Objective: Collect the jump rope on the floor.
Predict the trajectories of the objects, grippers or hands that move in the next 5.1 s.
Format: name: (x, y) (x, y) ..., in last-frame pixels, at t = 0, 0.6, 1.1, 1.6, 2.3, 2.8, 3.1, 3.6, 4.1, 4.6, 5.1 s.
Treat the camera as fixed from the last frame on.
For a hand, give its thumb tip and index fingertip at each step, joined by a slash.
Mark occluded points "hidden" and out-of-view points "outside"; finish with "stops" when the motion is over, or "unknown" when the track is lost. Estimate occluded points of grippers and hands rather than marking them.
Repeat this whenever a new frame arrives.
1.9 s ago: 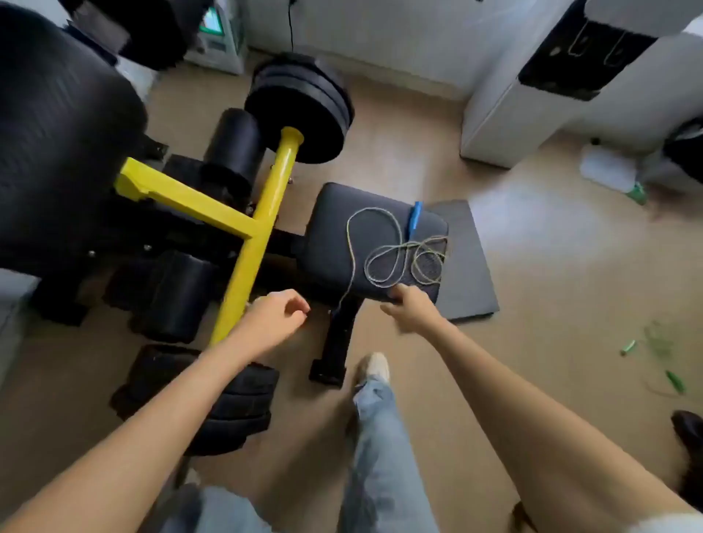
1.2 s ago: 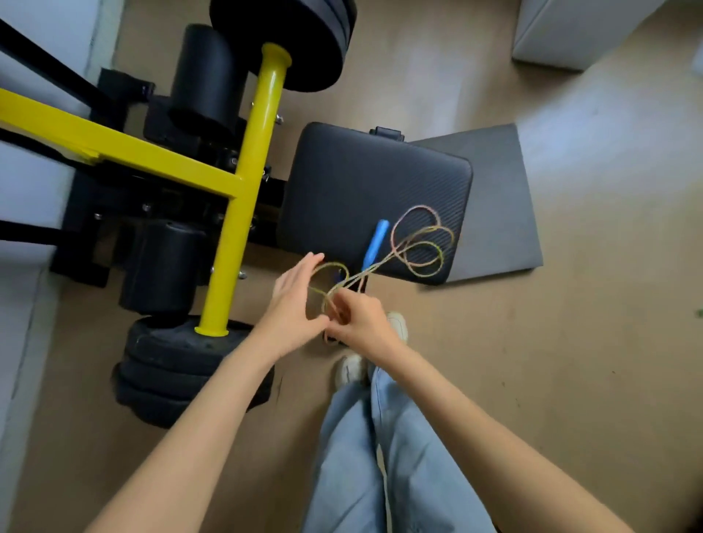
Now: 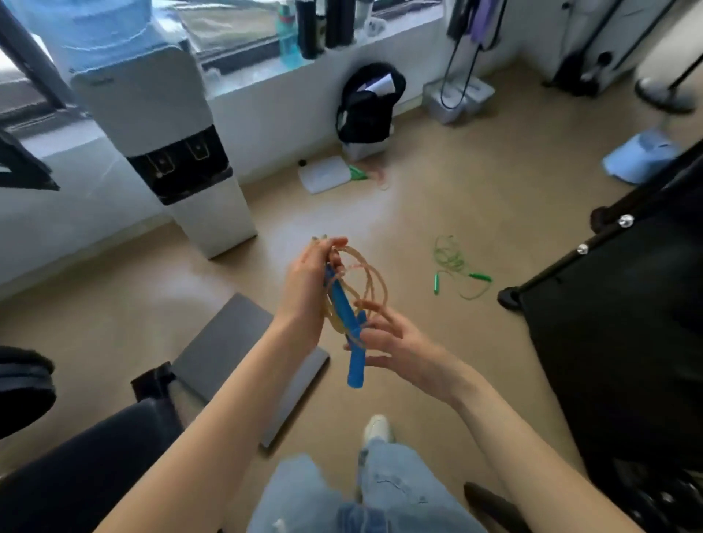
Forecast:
yellow jump rope with blue handles: (351, 302) (466, 128) (462, 149) (428, 205) (401, 161) (361, 173) (360, 182) (366, 191) (376, 187) (450, 67) (566, 1)
green jump rope with green handles: (454, 267) (454, 267) (454, 267) (454, 267) (381, 174) (362, 190) (368, 202) (379, 210) (382, 203) (440, 85) (567, 16)
pink jump rope with green handles: (369, 176) (369, 176) (369, 176) (369, 176) (369, 176) (368, 173) (380, 180) (389, 187) (398, 194) (464, 81) (575, 26)
left hand: (331, 239)/(353, 240) (428, 167)/(423, 131) (459, 144)/(460, 145) (422, 207)/(424, 211) (388, 170)/(390, 165) (360, 182)/(362, 180) (371, 196)/(368, 195) (382, 204)/(375, 205) (385, 199)/(377, 197) (442, 81)/(447, 75) (575, 5)/(579, 7)
right hand: (350, 337)/(349, 305) (461, 155)/(457, 148) (476, 171)/(477, 173) (442, 250)/(455, 253) (413, 166)/(410, 161) (381, 182)/(372, 177) (386, 188)/(384, 186) (392, 203)/(394, 204) (405, 205)/(402, 203) (462, 73)/(462, 63) (567, 10)/(578, 21)

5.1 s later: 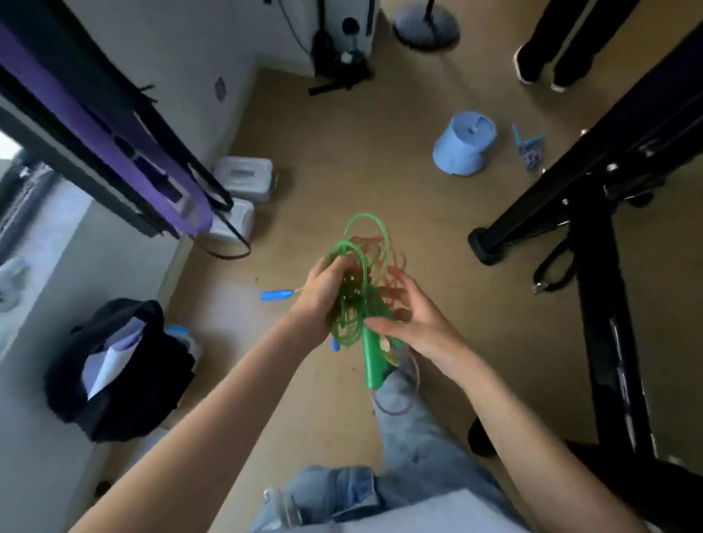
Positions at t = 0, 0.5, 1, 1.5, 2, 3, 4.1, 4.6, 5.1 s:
yellow jump rope with blue handles: (343, 306) (334, 225) (305, 174) (304, 162) (292, 159) stops
green jump rope with green handles: (357, 291) (335, 203) (307, 148) (307, 124) (319, 129) stops
pink jump rope with green handles: (387, 308) (362, 184) (348, 143) (325, 124) (336, 129) stops
purple striped jump rope with blue handles: (529, 152) (529, 152) (529, 152) (529, 152) (529, 152) (529, 152) (514, 10) outside outside
teal jump rope with green handles: hidden (542, 193) (542, 193) (542, 193) (542, 193) (542, 193) (524, 36) outside outside
left hand: (355, 262)/(363, 259) (357, 110)/(350, 105) (320, 36)/(312, 41) (312, 31)/(305, 40) (390, 4)/(385, 11) (523, 132)/(527, 135) (517, 10)/(519, 3) outside outside
right hand: (359, 326)/(378, 274) (378, 120)/(378, 104) (350, 36)/(355, 37) (351, 19)/(346, 24) (442, 20)/(439, 17) (533, 171)/(533, 174) (525, 8)/outside outside outside

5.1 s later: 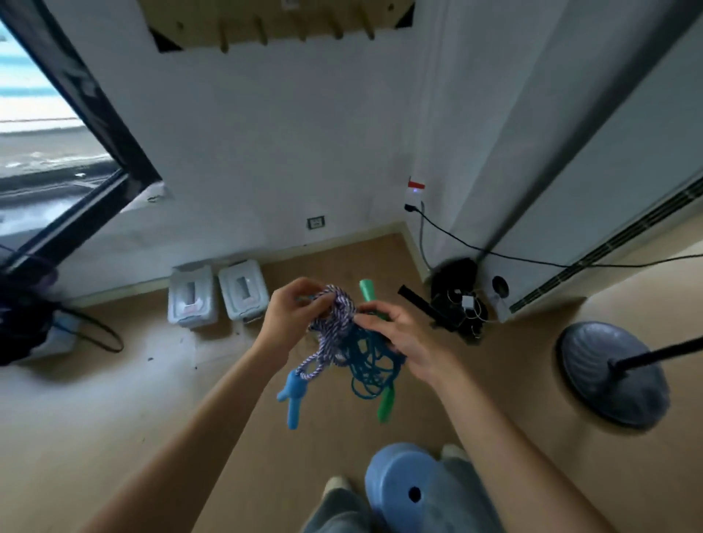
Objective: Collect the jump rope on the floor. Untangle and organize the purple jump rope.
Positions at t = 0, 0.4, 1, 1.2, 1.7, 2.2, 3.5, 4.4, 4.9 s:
purple striped jump rope with blue handles: (327, 330) (367, 257) (337, 239) (330, 254) (335, 310) (332, 317) (334, 307) (342, 314) (346, 311)
teal jump rope with green handles: (371, 357) (382, 272) (381, 267) (371, 263) (361, 331) stops
left hand: (333, 296)/(327, 291) (355, 234)/(353, 234) (325, 210)/(320, 218) (325, 239)/(319, 237) (329, 303)/(327, 303) (329, 315)/(324, 311) (332, 308)/(323, 306) (326, 317)/(325, 313) (339, 318)/(340, 312)
right hand: (351, 320)/(352, 314) (377, 223)/(386, 223) (362, 214)/(362, 213) (355, 240)/(353, 240) (339, 297)/(337, 296) (330, 307)/(329, 306) (337, 309)/(340, 295) (340, 306)/(344, 305) (350, 290)/(349, 292)

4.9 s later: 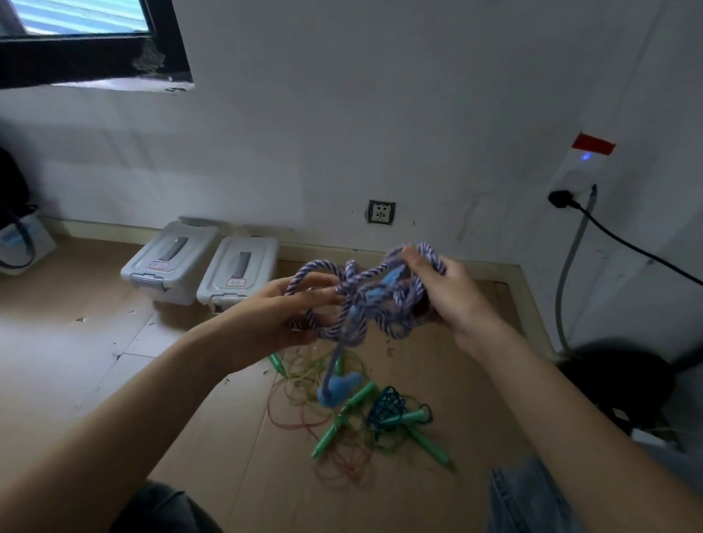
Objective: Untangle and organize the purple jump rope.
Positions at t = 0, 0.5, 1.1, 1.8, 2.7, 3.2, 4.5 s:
purple striped jump rope with blue handles: (368, 297) (307, 352) (377, 292) (331, 306) (376, 323) (317, 340) (343, 343)
left hand: (341, 295)/(350, 289) (329, 256)/(359, 257) (351, 319)/(345, 290) (297, 277)/(302, 289) (354, 322)/(364, 295) (280, 318)/(274, 308) (327, 323)/(331, 330)
right hand: (398, 250)/(394, 264) (312, 351)/(310, 336) (401, 243)/(392, 255) (382, 295)/(399, 258) (403, 245)/(389, 257) (397, 281)/(396, 281) (402, 260)/(414, 291)

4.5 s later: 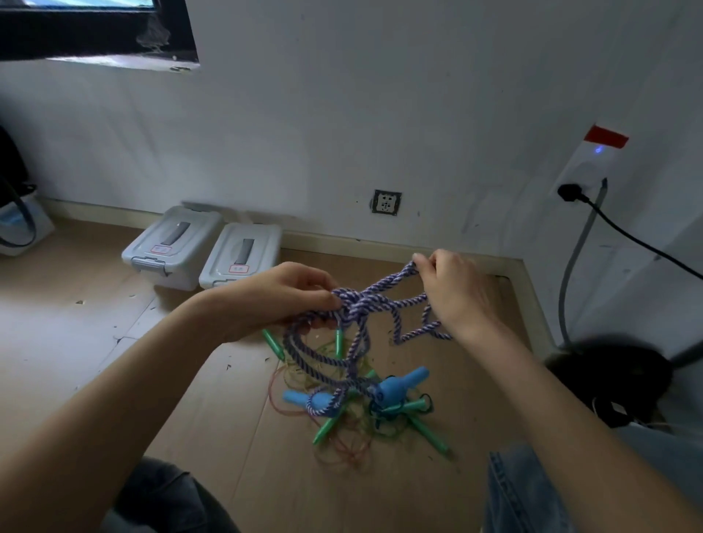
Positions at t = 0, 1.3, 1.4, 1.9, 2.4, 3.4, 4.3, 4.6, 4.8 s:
purple striped jump rope with blue handles: (354, 327) (369, 319) (374, 318) (346, 315) (352, 322) (349, 299) (331, 313) (342, 336) (343, 330)
left hand: (340, 306)/(343, 314) (345, 326)/(357, 276) (357, 322)/(367, 290) (339, 273)/(344, 277) (354, 315)/(361, 322) (277, 224)/(272, 243) (347, 255)/(345, 248) (341, 323)/(323, 309) (309, 315)/(300, 321)
right hand: (415, 246)/(426, 278) (368, 286)/(352, 288) (370, 280)/(352, 281) (370, 305)/(357, 291) (402, 243)/(403, 240) (397, 258)/(411, 267) (340, 325)/(325, 295) (383, 290)/(385, 299) (387, 285)/(380, 283)

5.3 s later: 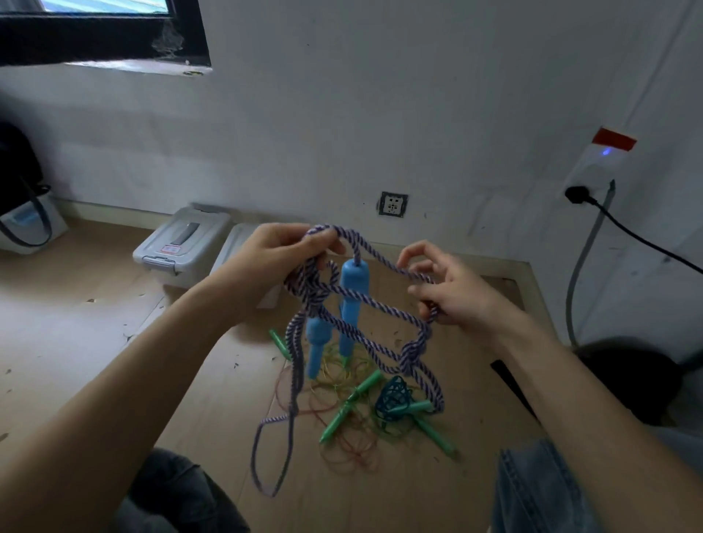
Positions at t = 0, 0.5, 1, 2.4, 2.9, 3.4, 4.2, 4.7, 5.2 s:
purple striped jump rope with blue handles: (341, 308) (344, 323) (318, 319) (335, 273) (348, 273) (353, 296) (356, 296) (337, 300) (356, 356)
left hand: (336, 231)/(349, 251) (364, 239)/(373, 272) (336, 265)/(343, 292) (344, 252)/(351, 251) (322, 283)/(322, 272) (347, 290)/(358, 281) (310, 260)/(310, 270) (268, 241)/(261, 232) (357, 310)/(357, 304)
right hand: (408, 290)/(397, 271) (348, 326)/(348, 317) (396, 279)/(400, 256) (388, 257)/(391, 246) (442, 221)/(432, 237) (377, 279)/(367, 261) (389, 278)/(384, 284) (401, 283)/(407, 286) (378, 289)/(378, 295)

